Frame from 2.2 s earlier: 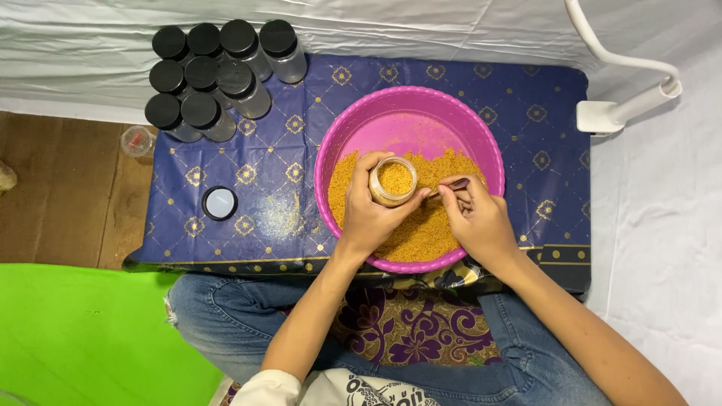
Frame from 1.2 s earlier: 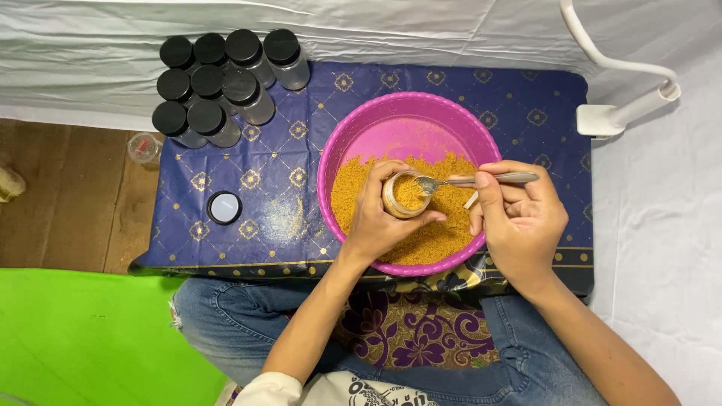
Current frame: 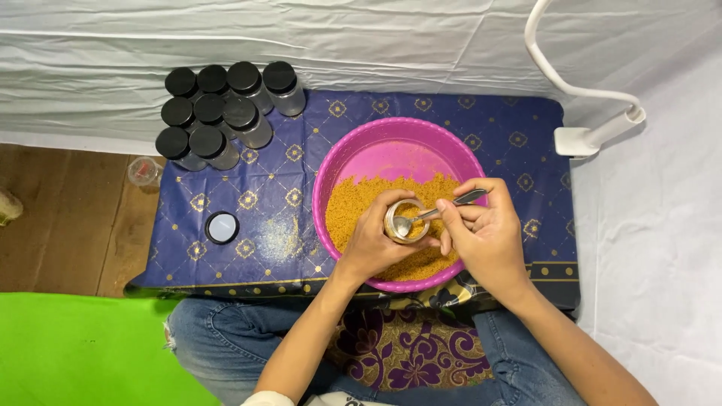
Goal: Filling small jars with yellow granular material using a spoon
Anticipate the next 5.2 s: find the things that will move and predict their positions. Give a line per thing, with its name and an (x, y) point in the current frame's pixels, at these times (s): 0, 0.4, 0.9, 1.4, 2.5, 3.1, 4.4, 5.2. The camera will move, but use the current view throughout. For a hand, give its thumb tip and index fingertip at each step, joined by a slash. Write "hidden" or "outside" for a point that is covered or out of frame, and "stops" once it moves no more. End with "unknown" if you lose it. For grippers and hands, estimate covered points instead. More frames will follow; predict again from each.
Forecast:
open clear jar of yellow granules: (407, 221) (407, 226) (408, 232) (408, 234) (407, 233) (405, 239) (403, 229) (407, 223)
metal spoon: (435, 211) (434, 227) (425, 234) (422, 240) (423, 238) (414, 239) (414, 232) (420, 221)
left hand: (434, 247)/(414, 195) (433, 257)/(415, 198) (431, 259)/(420, 210) (430, 258)/(419, 211) (425, 256)/(416, 210) (427, 263)/(422, 218) (425, 246)/(400, 208) (428, 244)/(410, 194)
right hand: (442, 207)/(452, 194) (444, 232)/(441, 219) (445, 247)/(431, 255) (446, 253)/(426, 259) (447, 254)/(424, 257) (438, 255)/(422, 260) (441, 254)/(422, 253) (445, 246)/(424, 239)

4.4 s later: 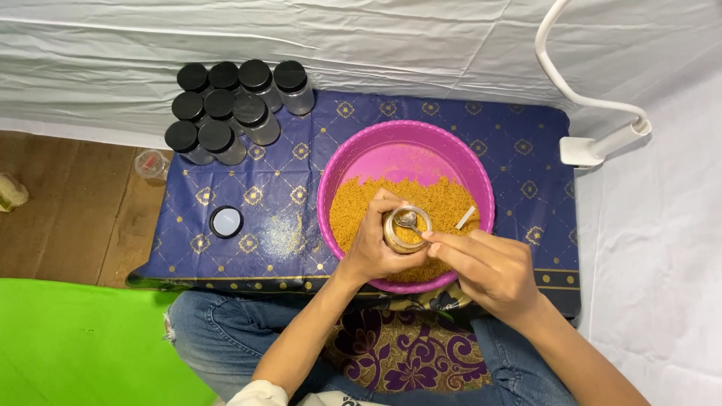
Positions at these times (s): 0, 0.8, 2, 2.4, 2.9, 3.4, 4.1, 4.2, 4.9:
metal spoon: (420, 231) (425, 221) (422, 224) (427, 217) (421, 228) (419, 224) (423, 233) stops
left hand: (429, 247)/(405, 209) (432, 244)/(415, 195) (434, 245)/(411, 199) (435, 241)/(419, 189) (433, 245)/(412, 199) (431, 241)/(407, 197) (429, 243)/(412, 201) (427, 243)/(408, 201) (432, 245)/(416, 199)
right hand: (445, 255)/(426, 253) (450, 247)/(429, 239) (447, 249)/(427, 242) (452, 241)/(431, 235) (444, 252)/(424, 245) (442, 250)/(423, 240) (447, 252)/(426, 248) stops

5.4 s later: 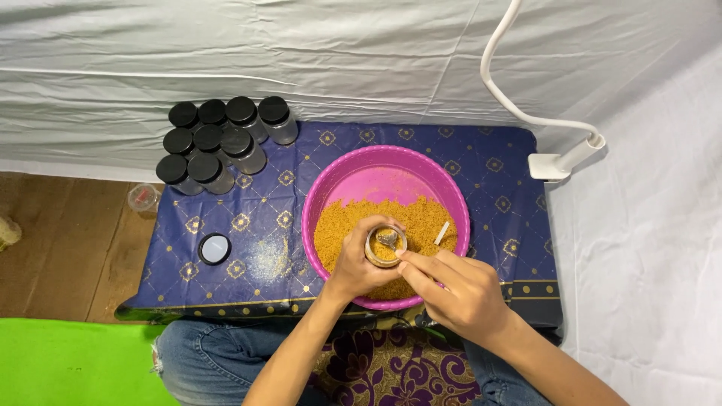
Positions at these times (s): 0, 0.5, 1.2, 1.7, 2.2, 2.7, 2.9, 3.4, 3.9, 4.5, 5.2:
right hand: (413, 275)/(403, 268) (413, 269)/(407, 262) (417, 270)/(407, 267) (418, 275)/(408, 269) (410, 277)/(404, 269) (428, 263)/(407, 260) (428, 264)/(406, 260) (415, 268)/(399, 265) stops

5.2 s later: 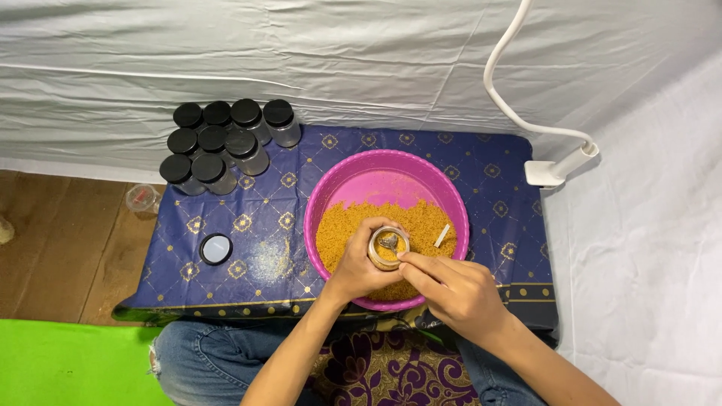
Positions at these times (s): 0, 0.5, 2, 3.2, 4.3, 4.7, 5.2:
open clear jar of yellow granules: (388, 248) (392, 251) (390, 245) (366, 237) (362, 217) (342, 216) (345, 216)
metal spoon: (397, 251) (402, 254) (406, 244) (439, 198) (391, 206) (391, 205) (401, 195)
left hand: (413, 268)/(396, 227) (415, 272)/(401, 225) (412, 263)/(396, 221) (393, 241)/(367, 212) (387, 225)/(367, 189) (369, 217)/(343, 191) (369, 217)/(346, 191)
right hand: (418, 272)/(403, 266) (425, 274)/(410, 271) (426, 258)/(408, 257) (441, 197)/(439, 193) (410, 221)/(389, 210) (405, 215)/(391, 210) (411, 198)/(402, 195)

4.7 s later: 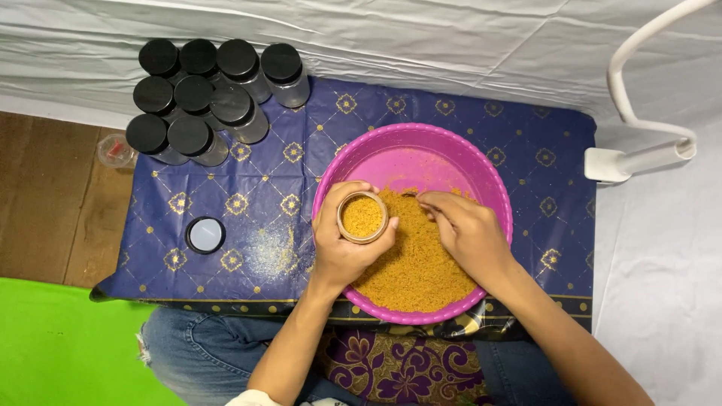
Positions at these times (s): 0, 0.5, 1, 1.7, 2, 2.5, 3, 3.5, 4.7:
open clear jar of yellow granules: (362, 218) (366, 218) (379, 223) (398, 230) (406, 235) (420, 249) (418, 250) (424, 252) (397, 235)
metal spoon: (420, 196) (434, 186) (420, 208) (460, 237) (477, 236) (549, 236) (503, 262) (476, 266) (463, 247)
left hand: (396, 220)/(367, 187) (396, 221)/(370, 187) (408, 230)/(381, 189) (432, 243)/(392, 199) (444, 254)/(395, 199) (450, 270)/(424, 222) (441, 266)/(427, 222) (443, 270)/(434, 225) (436, 248)/(389, 198)
right hand: (436, 210)/(419, 203) (447, 192)/(435, 187) (436, 215)/(422, 212) (464, 238)/(460, 230) (488, 226)/(479, 219) (578, 229)/(571, 226) (522, 261)/(517, 252) (487, 264)/(484, 261) (472, 243)/(468, 236)

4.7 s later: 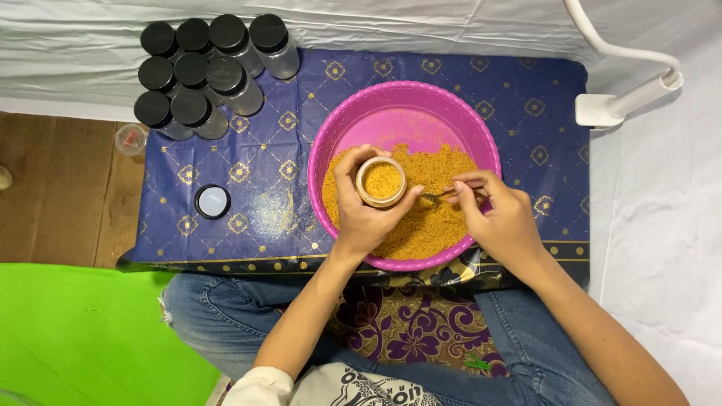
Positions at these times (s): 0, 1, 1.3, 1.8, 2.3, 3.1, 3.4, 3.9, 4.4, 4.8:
open clear jar of yellow granules: (381, 182) (409, 204) (397, 193) (398, 183) (409, 192) (403, 200) (401, 188) (390, 193) (409, 209) (408, 210)
metal spoon: (449, 193) (470, 199) (501, 173) (458, 192) (515, 165) (476, 178) (455, 193) (458, 192) (456, 205) (458, 202)
left hand: (420, 192)/(370, 146) (438, 225)/(408, 178) (426, 205)/(392, 167) (423, 204)/(395, 148) (430, 217)/(410, 164) (434, 219)/(400, 173) (426, 208)/(394, 146) (421, 205)/(388, 154) (430, 229)/(418, 169) (428, 232)/(416, 170)
right hand: (458, 188)/(452, 182) (477, 200)/(481, 190) (518, 167)/(513, 161) (462, 187)/(457, 182) (534, 153)/(535, 153) (486, 173)/(484, 169) (460, 186)/(457, 182) (467, 183)/(461, 178) (466, 203)/(461, 200) (472, 193)/(465, 191)

